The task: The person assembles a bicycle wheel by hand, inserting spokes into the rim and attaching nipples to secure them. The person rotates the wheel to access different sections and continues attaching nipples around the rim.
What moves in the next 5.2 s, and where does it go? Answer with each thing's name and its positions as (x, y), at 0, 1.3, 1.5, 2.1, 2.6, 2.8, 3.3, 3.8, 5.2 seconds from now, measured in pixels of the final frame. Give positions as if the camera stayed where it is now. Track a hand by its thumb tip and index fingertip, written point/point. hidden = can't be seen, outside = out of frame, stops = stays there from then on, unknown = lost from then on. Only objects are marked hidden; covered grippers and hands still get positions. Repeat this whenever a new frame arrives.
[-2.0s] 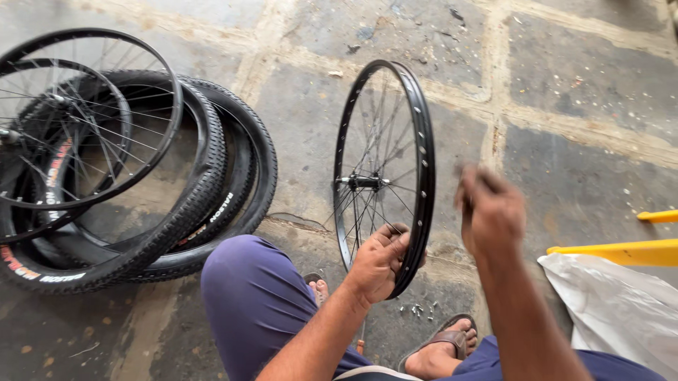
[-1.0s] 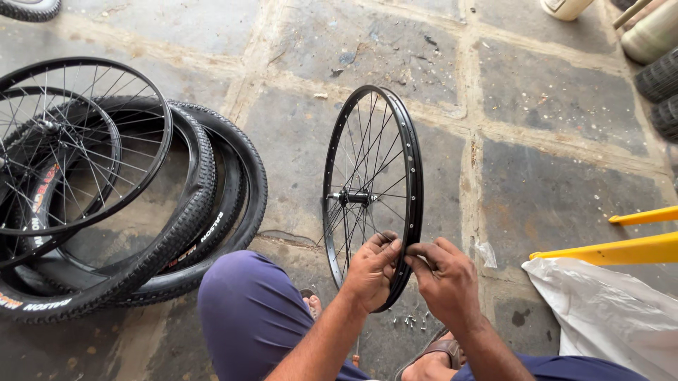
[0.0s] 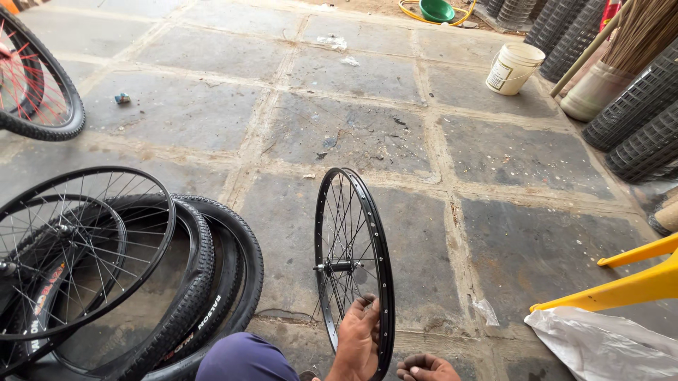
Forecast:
black spoked bicycle wheel: (353, 267) (352, 267) (348, 263) (352, 263) (354, 267) (355, 266) (359, 267) (359, 266) (366, 274)
left hand: (376, 301)/(376, 295) (380, 302)/(376, 294) (364, 301)/(354, 296) (384, 313)/(387, 308) (386, 310)/(387, 303) (388, 310)/(388, 303) (387, 312)/(389, 305) (389, 308)/(389, 301) (416, 310)/(418, 306)
right hand: (407, 364)/(398, 356) (398, 280)/(402, 280) (379, 259)/(386, 260) (410, 276)/(407, 275) (407, 327)/(404, 319) (401, 324)/(400, 315) (400, 321)/(420, 310) (375, 256)/(392, 255) (395, 252)/(405, 246)

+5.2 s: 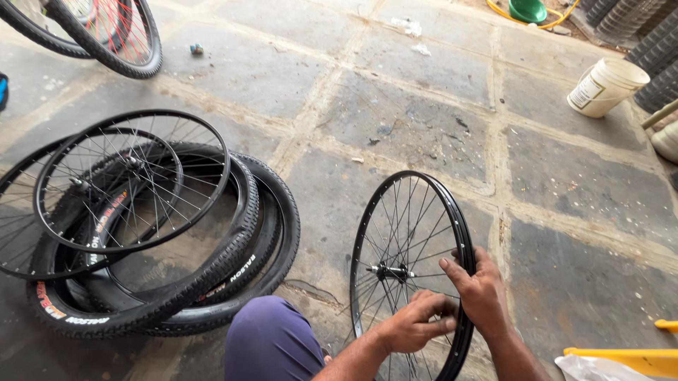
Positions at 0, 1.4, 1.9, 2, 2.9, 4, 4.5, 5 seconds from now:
black spoked bicycle wheel: (408, 274) (407, 275) (396, 269) (400, 269) (401, 266) (404, 260) (412, 274) (407, 270)
left hand: (454, 324)/(456, 320) (426, 288)/(420, 284) (370, 276)/(356, 262) (369, 276)/(358, 262) (375, 286)/(367, 280) (425, 306)/(425, 303) (442, 319)/(437, 309) (431, 312)/(425, 302)
right hand: (445, 260)/(456, 256) (437, 253)/(448, 250) (412, 240)/(428, 243) (421, 239)/(434, 240) (423, 236)/(435, 234) (467, 266)/(460, 266) (473, 361)/(471, 365) (454, 344)/(452, 337)

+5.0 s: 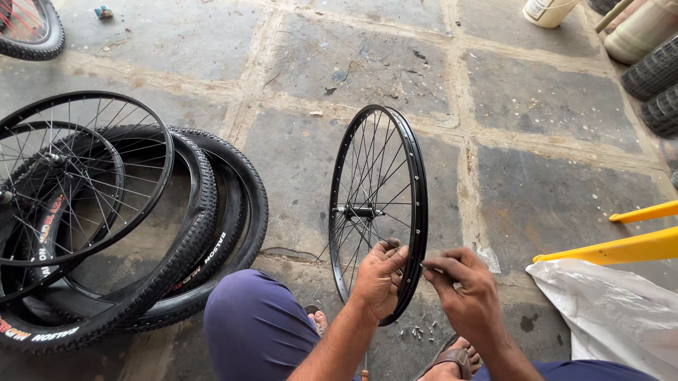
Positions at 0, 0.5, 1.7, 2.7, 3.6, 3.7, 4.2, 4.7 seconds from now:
black spoked bicycle wheel: (375, 213) (375, 212) (373, 218) (368, 223) (376, 198) (373, 197) (368, 188) (358, 206)
left hand: (403, 248)/(398, 240) (403, 249)/(397, 241) (410, 244)/(415, 242) (394, 254)/(403, 250) (361, 240)/(370, 242) (364, 236)/(372, 249) (373, 239)/(380, 242) (363, 260)/(373, 256)
right hand: (427, 273)/(424, 266) (418, 263)/(418, 256) (417, 246)/(417, 227) (417, 256)/(416, 237) (386, 326)/(383, 321) (384, 323)/(382, 319) (351, 276)/(349, 277) (381, 303)/(378, 305)

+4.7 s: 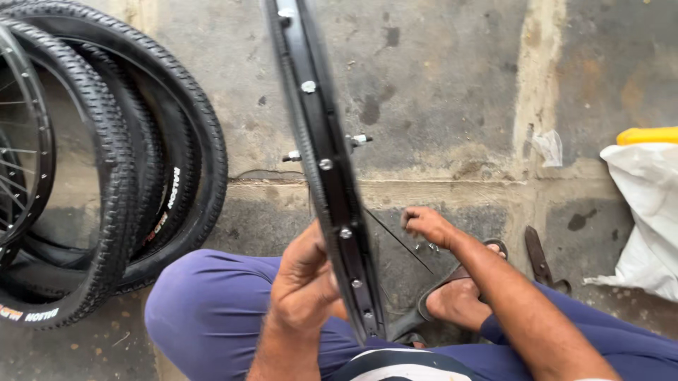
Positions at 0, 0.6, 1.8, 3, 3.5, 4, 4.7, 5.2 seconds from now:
black spoked bicycle wheel: (326, 159) (347, 162) (278, 184) (303, 137) (379, 189) (382, 171) (393, 174) (392, 186)
left hand: (339, 275)/(359, 255) (360, 253)/(370, 242) (277, 216)/(283, 175) (329, 217)/(328, 160) (412, 223)/(394, 203) (423, 207)/(402, 189) (451, 243)/(446, 214) (446, 240)/(440, 208)
right hand: (392, 224)/(388, 224) (403, 247)/(409, 243) (399, 192)/(407, 186) (422, 153)/(424, 142) (479, 88)/(518, 103) (453, 81)/(494, 89) (507, 227)/(503, 224) (471, 292)/(473, 277)

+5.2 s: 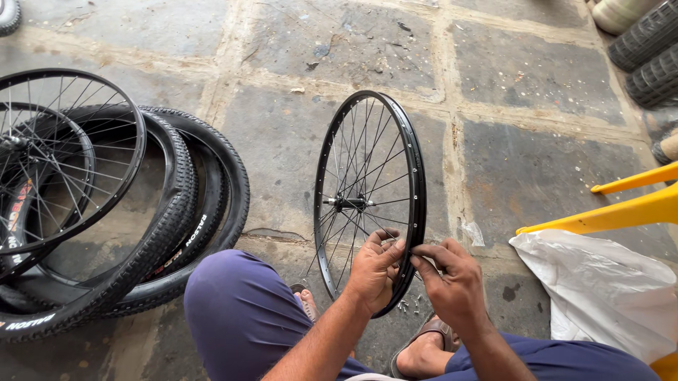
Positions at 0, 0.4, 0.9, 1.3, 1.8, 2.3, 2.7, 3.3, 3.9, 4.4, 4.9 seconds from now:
left hand: (399, 241)/(395, 231) (399, 243)/(396, 232) (408, 238)/(404, 234) (417, 255)/(416, 241) (420, 237)/(419, 236) (419, 236)/(422, 231) (427, 238)/(427, 236) (426, 235)/(427, 236) (361, 213)/(356, 218) (364, 210)/(361, 216) (365, 228)/(366, 229)
right hand: (415, 261)/(414, 250) (412, 252)/(426, 240) (396, 195)/(409, 198) (401, 194)/(412, 190) (405, 190)/(417, 185) (402, 190)/(414, 184) (410, 194)/(420, 184) (406, 193)/(416, 183) (401, 172)/(412, 163) (404, 173)/(414, 164) (402, 168)/(412, 159)

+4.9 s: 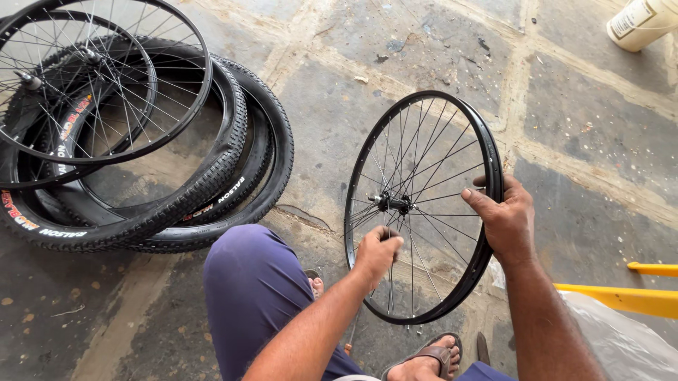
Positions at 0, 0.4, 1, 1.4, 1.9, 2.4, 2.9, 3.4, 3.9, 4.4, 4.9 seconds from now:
black spoked bicycle wheel: (418, 206) (416, 206) (415, 204) (414, 204) (411, 193) (410, 194) (408, 193) (409, 194) (410, 194) (409, 194) (407, 199)
left hand: (400, 237)/(400, 239) (406, 216)/(403, 215) (406, 255)/(389, 266) (429, 268)/(409, 253) (438, 233)/(436, 235) (438, 234)/(435, 235) (436, 231)/(433, 233) (437, 231)/(433, 233) (435, 235)/(432, 232) (438, 238)/(430, 228) (432, 236)/(428, 226)
right hand: (466, 191)/(478, 185) (460, 190)/(472, 183) (457, 185)/(467, 178) (465, 173)/(472, 180) (454, 288)/(451, 277) (481, 296)/(477, 287) (466, 279)/(469, 281) (454, 260)/(453, 253) (451, 249)/(469, 248) (434, 298)/(435, 297) (433, 314)/(430, 301)

